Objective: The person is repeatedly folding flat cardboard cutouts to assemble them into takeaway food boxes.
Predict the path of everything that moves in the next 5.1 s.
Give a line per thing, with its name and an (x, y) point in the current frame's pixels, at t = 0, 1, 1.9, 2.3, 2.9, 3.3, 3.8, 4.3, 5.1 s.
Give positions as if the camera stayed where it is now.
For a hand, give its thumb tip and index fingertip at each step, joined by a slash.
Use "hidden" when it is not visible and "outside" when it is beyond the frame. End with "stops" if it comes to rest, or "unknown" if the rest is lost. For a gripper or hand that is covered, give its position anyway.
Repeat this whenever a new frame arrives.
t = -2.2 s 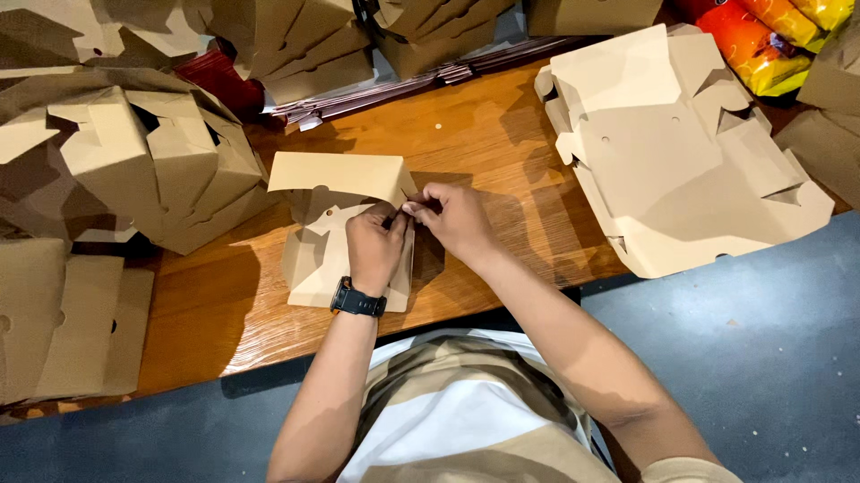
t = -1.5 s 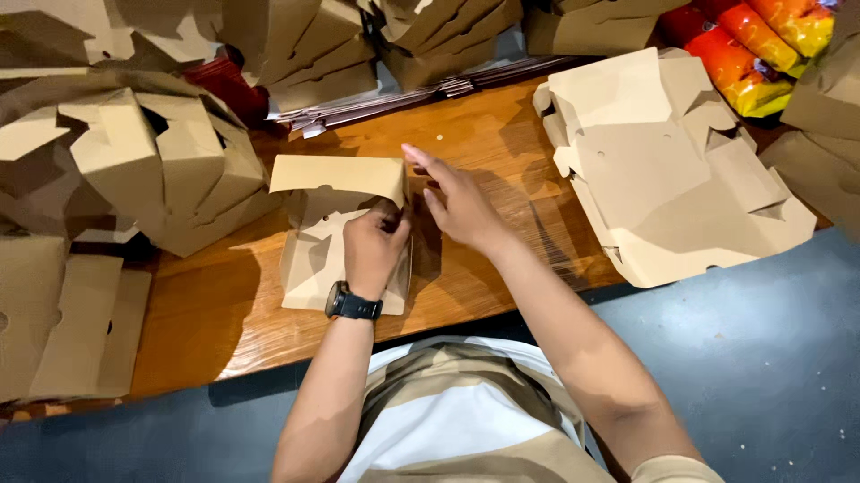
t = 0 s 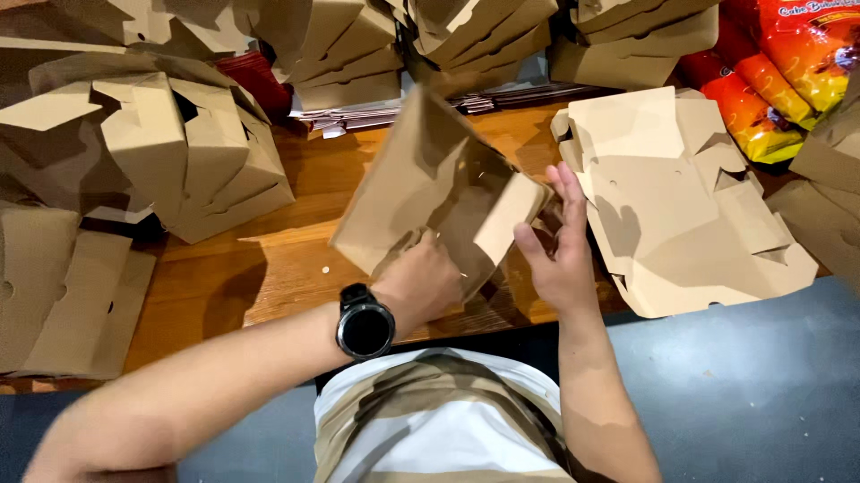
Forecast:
brown cardboard takeaway box: (437, 199) (418, 192) (403, 239) (427, 218) (424, 221) (413, 227) (398, 239) (403, 248) (387, 212)
left hand: (432, 279)/(423, 281) (340, 159)/(353, 138) (327, 163)/(323, 192) (338, 185)/(342, 209) (345, 200)/(354, 183) (333, 175)/(342, 167) (319, 174)/(323, 189) (330, 183)/(329, 207) (308, 177)/(315, 184)
right hand: (520, 221)/(563, 166) (466, 194)/(474, 177) (464, 197)/(486, 228) (501, 178)/(502, 213) (491, 181)/(499, 214) (477, 190)/(491, 220) (467, 199)/(489, 230) (483, 184)/(467, 200) (406, 298)/(402, 270)

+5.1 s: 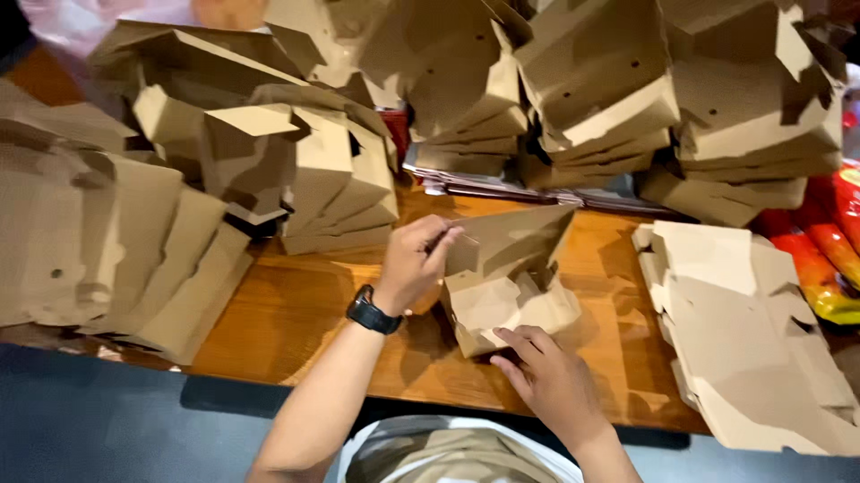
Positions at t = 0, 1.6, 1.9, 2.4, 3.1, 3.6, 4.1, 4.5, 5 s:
brown cardboard takeaway box: (511, 279) outside outside outside hidden hidden hidden hidden hidden
brown cardboard takeaway box: (746, 335) (746, 335) (746, 335) (746, 335) (746, 335) (746, 335) (770, 342) (806, 354) (839, 345)
left hand: (459, 233)/(457, 239) (244, 26)/(239, 21) (247, 24)/(254, 22) outside (784, 395)/(805, 378) (742, 455)/(748, 432) (751, 451)/(744, 428) (777, 439)/(768, 417) (778, 375)/(761, 350)
right hand: (497, 362)/(499, 335) outside (361, 30)/(375, 19) outside outside outside outside outside outside

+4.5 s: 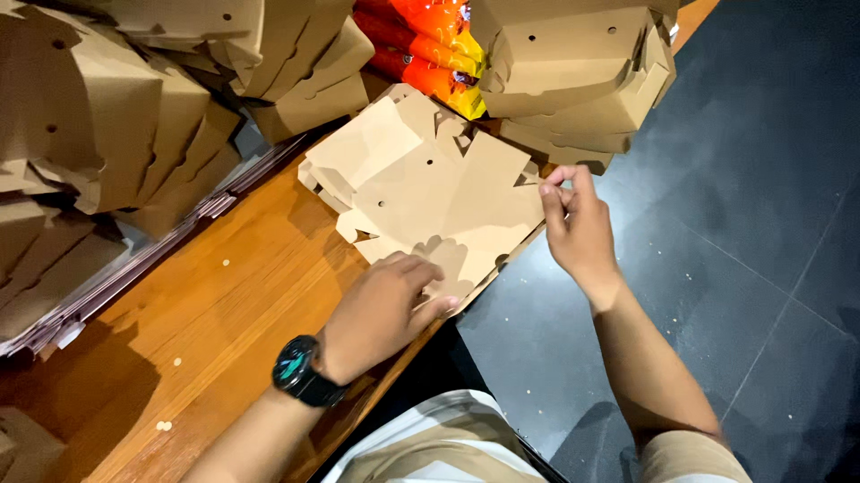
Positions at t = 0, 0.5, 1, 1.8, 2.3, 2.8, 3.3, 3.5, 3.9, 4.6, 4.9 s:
brown cardboard takeaway box: (433, 199) (433, 183) (422, 229) (277, 428) (269, 398) (247, 433) (244, 440) (244, 445) (250, 437) (246, 395) (244, 386)
left hand: (447, 304)/(440, 283) (347, 318)/(332, 298) (199, 426)/(174, 408) (196, 374)/(233, 409) (197, 427)/(229, 434) (222, 448)/(245, 454) (225, 435)/(253, 449) (222, 427)/(251, 439) (266, 414)/(247, 407) (259, 378)/(241, 372) (257, 397)/(229, 368)
right hand: (549, 191)/(551, 186) (556, 177)/(562, 185) (600, 173)/(603, 186) (284, 448)/(293, 449) (302, 356)/(310, 353) (239, 418)/(243, 417) (247, 399)/(249, 399) (251, 394)/(254, 396) (252, 395)/(255, 395) (241, 365)/(243, 365) (247, 372)/(253, 373)

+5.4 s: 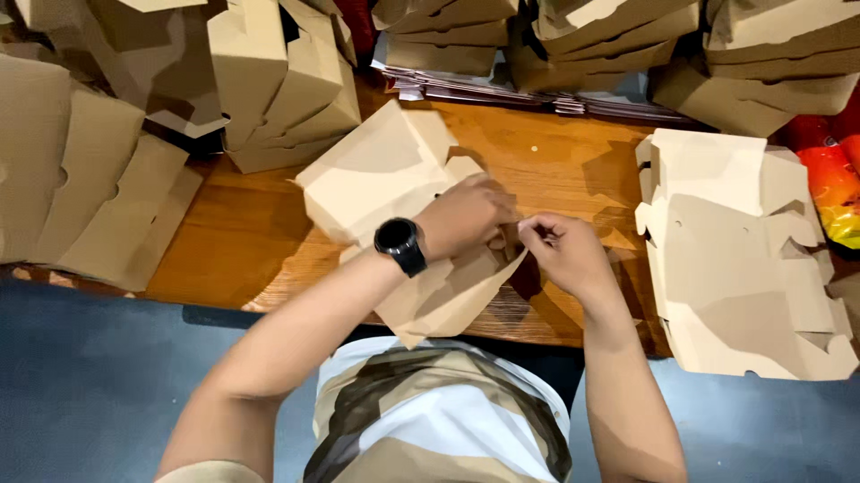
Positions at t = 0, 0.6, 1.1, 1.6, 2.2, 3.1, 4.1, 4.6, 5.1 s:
brown cardboard takeaway box: (410, 221) (420, 252) (445, 255) (448, 254) (456, 237) (437, 248) (432, 252) (431, 251) (443, 216)
left hand: (499, 228)/(510, 224) (506, 220)/(512, 222) (499, 196)/(500, 197) (529, 239)/(529, 207) (530, 269)/(523, 272) (525, 264)/(528, 268) (526, 262)/(536, 255) (523, 284)/(530, 279) (537, 243)/(527, 245)
right hand: (525, 231)/(517, 230) (537, 219)/(528, 212) (559, 232)/(540, 204) (602, 279)/(580, 263) (599, 271)/(603, 260) (557, 264)/(545, 284) (552, 265)/(541, 286) (540, 260)/(532, 282) (571, 269)/(546, 280)

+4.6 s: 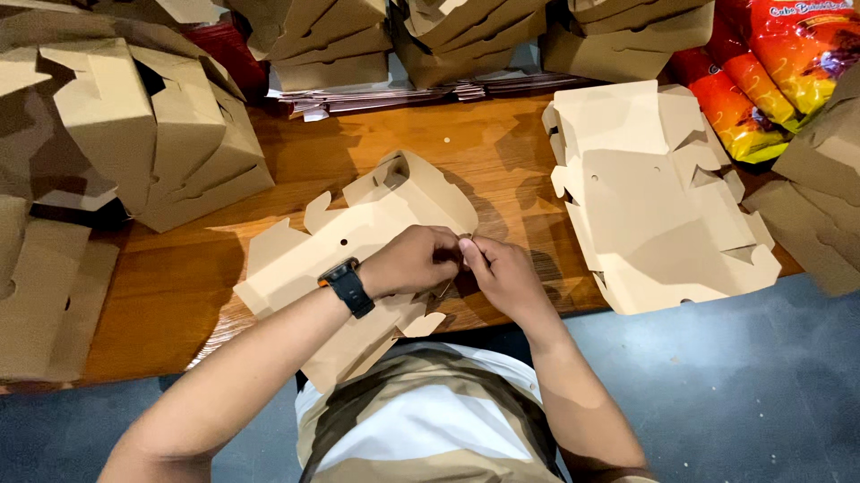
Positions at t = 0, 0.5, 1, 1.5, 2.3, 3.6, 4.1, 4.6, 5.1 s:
brown cardboard takeaway box: (360, 262) (365, 224) (420, 203) (434, 198) (429, 201) (404, 246) (414, 234) (409, 228) (410, 227)
left hand: (458, 270)/(465, 264) (462, 228)/(455, 232) (465, 196)/(458, 190) (468, 215)/(460, 200) (468, 223)/(460, 204) (434, 243)/(436, 218) (465, 231)/(469, 234) (469, 225)/(463, 214) (477, 245)/(482, 226)
right hand: (465, 244)/(465, 267) (493, 245)/(475, 261) (482, 261)/(491, 272) (513, 225)/(511, 226) (497, 229)/(496, 226) (487, 241)/(488, 246) (485, 244)/(495, 242) (480, 236)/(483, 236) (487, 240)/(484, 236)

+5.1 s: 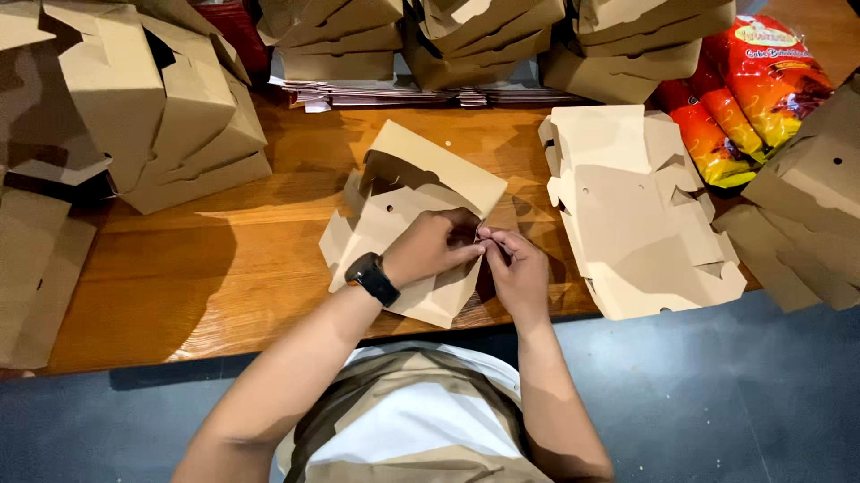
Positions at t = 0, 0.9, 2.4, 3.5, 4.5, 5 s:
brown cardboard takeaway box: (414, 225) (431, 213) (368, 214) (376, 242) (52, 313) (30, 274)
left hand: (480, 248)/(485, 230) (371, 258)/(372, 257) (426, 287)/(423, 282) (298, 242)/(283, 235) (38, 392)/(20, 403) (105, 393)/(67, 396)
right hand: (488, 244)/(486, 239) (536, 241)/(533, 219) (430, 262)/(435, 284) (441, 245)/(448, 224) (216, 284)/(190, 282) (201, 250)/(164, 241)

